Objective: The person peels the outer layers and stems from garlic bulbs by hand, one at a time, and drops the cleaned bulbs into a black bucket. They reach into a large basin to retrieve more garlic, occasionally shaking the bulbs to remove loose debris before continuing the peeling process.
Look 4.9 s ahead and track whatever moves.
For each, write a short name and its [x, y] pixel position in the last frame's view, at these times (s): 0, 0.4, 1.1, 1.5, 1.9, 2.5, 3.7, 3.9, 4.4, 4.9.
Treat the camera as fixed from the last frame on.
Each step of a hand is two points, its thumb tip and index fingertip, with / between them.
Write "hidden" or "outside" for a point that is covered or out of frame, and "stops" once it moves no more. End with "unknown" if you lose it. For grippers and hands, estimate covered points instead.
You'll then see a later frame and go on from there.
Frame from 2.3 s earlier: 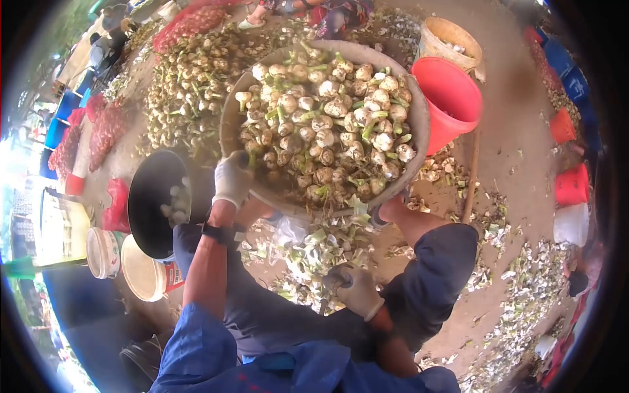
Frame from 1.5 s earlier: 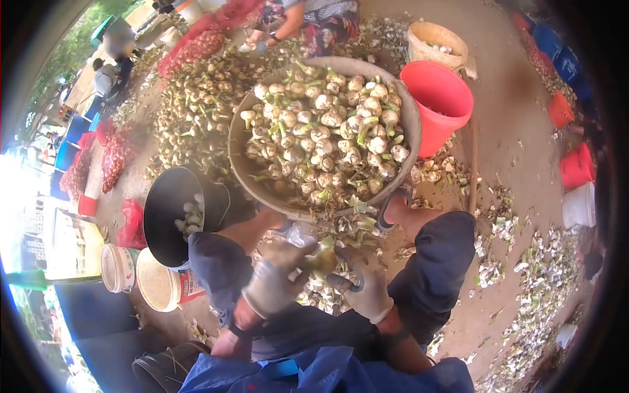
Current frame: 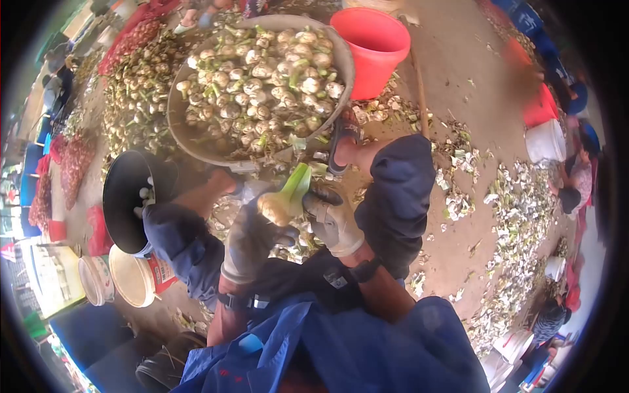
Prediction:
garlic bulb with green stem: [277, 207] [270, 214] [222, 231] [168, 209] hidden hidden hidden hidden hidden hidden
garlic bulb with green stem: hidden hidden hidden hidden hidden hidden [288, 198] [280, 206] [293, 214] [291, 220]
small blue-handled knife: hidden hidden hidden hidden hidden [293, 204] [313, 192] [302, 198] [319, 209] [322, 216]
left hand: [248, 214]/[275, 194] [261, 212]/[279, 201] [209, 213]/[221, 204] [176, 215]/[164, 201] [117, 225]/[128, 203] [235, 120]/[221, 110] [286, 219]/[279, 178] [287, 225]/[277, 187] [300, 232]/[287, 194] [291, 237]/[286, 198]
right hand: [309, 201]/[301, 187] [307, 210]/[300, 192] [313, 223]/[303, 204] [328, 221]/[320, 204] [310, 205]/[307, 205] [292, 197]/[288, 193] [295, 192]/[296, 189] [288, 201]/[290, 199] [295, 213]/[304, 207] [306, 214]/[310, 206]

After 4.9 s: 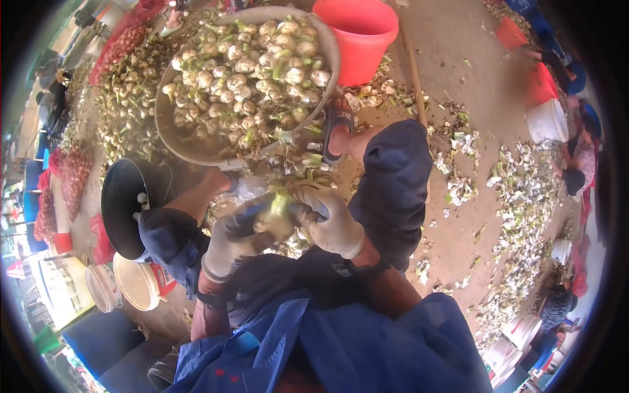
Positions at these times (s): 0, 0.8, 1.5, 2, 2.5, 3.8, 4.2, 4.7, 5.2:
garlic bulb with green stem: [276, 219] [258, 215] [248, 226] [253, 221] [209, 211] [114, 228] hidden hidden hidden
small blue-handled knife: [309, 212] hidden hidden [286, 207] [273, 261] [291, 198] [285, 196] [274, 195] hidden
left hand: [275, 237]/[270, 196] [233, 208]/[276, 193] [224, 206]/[250, 207] [250, 224]/[241, 212] [192, 213]/[198, 198] [124, 244]/[127, 229] [170, 137]/[177, 127] [249, 77]/[255, 60] [261, 178]/[279, 148]
right hand: [292, 212]/[295, 203] [303, 205]/[293, 189] [312, 210]/[307, 190] [271, 214]/[274, 204] [281, 267]/[272, 247] [290, 204]/[287, 192] [283, 196]/[283, 194] [272, 199]/[273, 194] [305, 170]/[290, 168]

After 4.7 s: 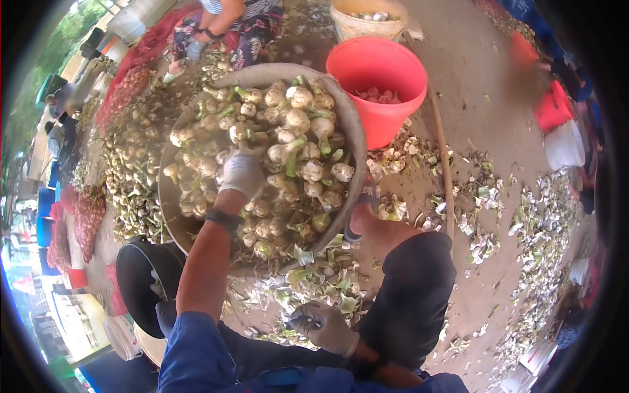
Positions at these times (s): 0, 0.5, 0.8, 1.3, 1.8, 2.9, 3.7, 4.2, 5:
garlic bulb with green stem: hidden [298, 324] [294, 346] [285, 366] [291, 387] [297, 358] [286, 348] [250, 375] [236, 359]
small blue-handled knife: [297, 318] hidden hidden hidden hidden hidden hidden hidden [301, 364]
left hand: [258, 170]/[264, 147] [285, 332]/[301, 309] [297, 362]/[290, 342] [291, 379]/[277, 360] outside/[291, 378] [286, 383]/[284, 345] [275, 367]/[272, 341] [247, 376]/[244, 355] [212, 362]/[219, 351]
right hand: [295, 324]/[296, 316] [328, 311]/[312, 302] [309, 330]/[303, 320] [292, 363]/[291, 355] [301, 385]/[303, 376] [321, 344]/[314, 343] [326, 335]/[322, 320] [319, 357]/[301, 339] [291, 366]/[289, 351]

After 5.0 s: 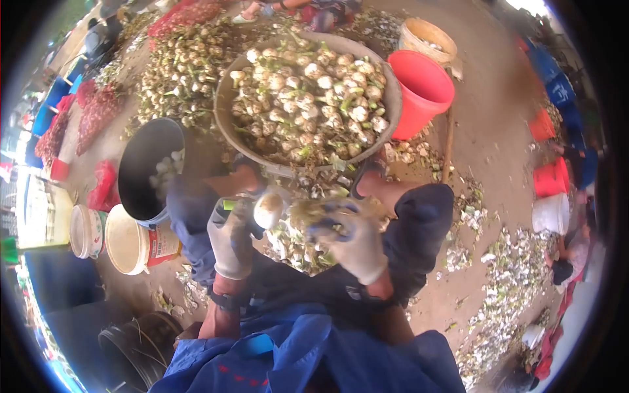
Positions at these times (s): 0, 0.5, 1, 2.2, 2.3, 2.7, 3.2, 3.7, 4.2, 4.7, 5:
garlic bulb with green stem: [266, 209] [292, 226] [291, 226] [296, 220] [294, 220] [297, 220] [295, 243] [312, 239] stops
small blue-handled knife: [329, 229] [317, 217] [316, 221] [320, 218] [320, 217] [324, 210] [375, 218] hidden hidden hidden hidden
left hand: [242, 202]/[249, 199] [282, 222]/[276, 219] [292, 226]/[283, 220] [291, 224]/[281, 219] [291, 225]/[281, 219] [286, 220]/[279, 216] [279, 226]/[288, 214] [321, 243]/[319, 228] [319, 237]/[320, 223] stops
right hand: [319, 230]/[324, 211] [314, 221]/[315, 215] [306, 227]/[310, 220] [304, 227]/[311, 212] [309, 226]/[312, 213] [319, 223]/[316, 210] [384, 215]/[327, 203] [329, 226]/[313, 207] [331, 227]/[307, 214] [329, 231]/[312, 217] [333, 233]/[316, 212]

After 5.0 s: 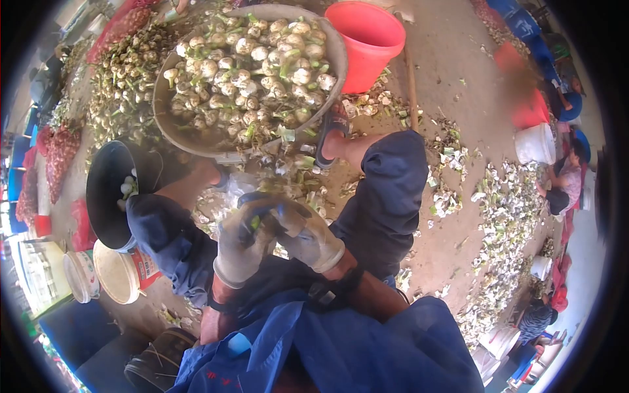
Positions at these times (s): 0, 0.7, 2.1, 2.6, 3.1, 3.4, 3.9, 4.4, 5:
garlic bulb with green stem: [263, 226] [236, 219] [246, 217] [247, 215] [242, 220] [240, 219] [237, 223] [240, 225] [172, 227]
small blue-handled knife: hidden [260, 222] [274, 215] [269, 209] [268, 200] [265, 220] [268, 191] [260, 202] [276, 208]
left hand: [273, 220]/[273, 207] [213, 199]/[227, 191] [233, 204]/[248, 191] [228, 209]/[243, 192] [215, 207]/[239, 194] [216, 210]/[234, 195] [208, 210]/[228, 196] [214, 213]/[231, 197] [150, 219]/[146, 199]
right hand: [283, 218]/[262, 197] [244, 244]/[251, 206] [266, 220]/[267, 213] [255, 222]/[257, 198] [267, 213]/[264, 206] [256, 232]/[254, 199] [267, 211]/[262, 197] [261, 218]/[257, 204] [276, 222]/[272, 211]

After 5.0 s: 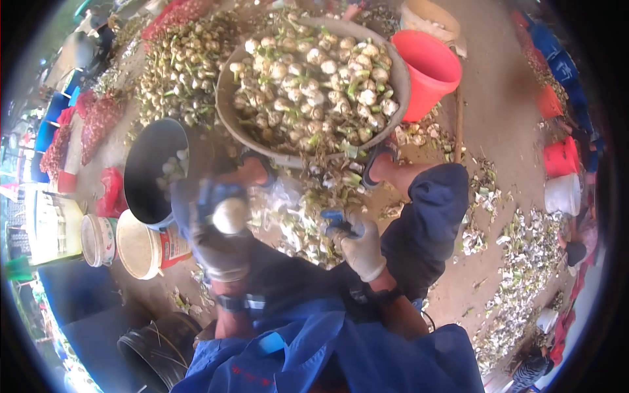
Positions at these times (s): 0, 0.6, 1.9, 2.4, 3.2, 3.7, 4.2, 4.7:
garlic bulb with green stem: hidden hidden [316, 225] [328, 217] [330, 220] [330, 212] [325, 216] [305, 227]
left hand: [209, 202]/[208, 182] [228, 144]/[231, 137] [312, 223]/[314, 193] [329, 238]/[329, 202] [328, 233]/[324, 203] [324, 218]/[326, 204] [303, 209]/[313, 207] [300, 215]/[300, 204]
right hand: [330, 230]/[329, 220] [326, 220]/[323, 211] [312, 237]/[311, 224] [337, 208]/[332, 212] [347, 221]/[345, 213] [351, 219]/[346, 202] [355, 240]/[359, 217] [364, 229]/[360, 206]

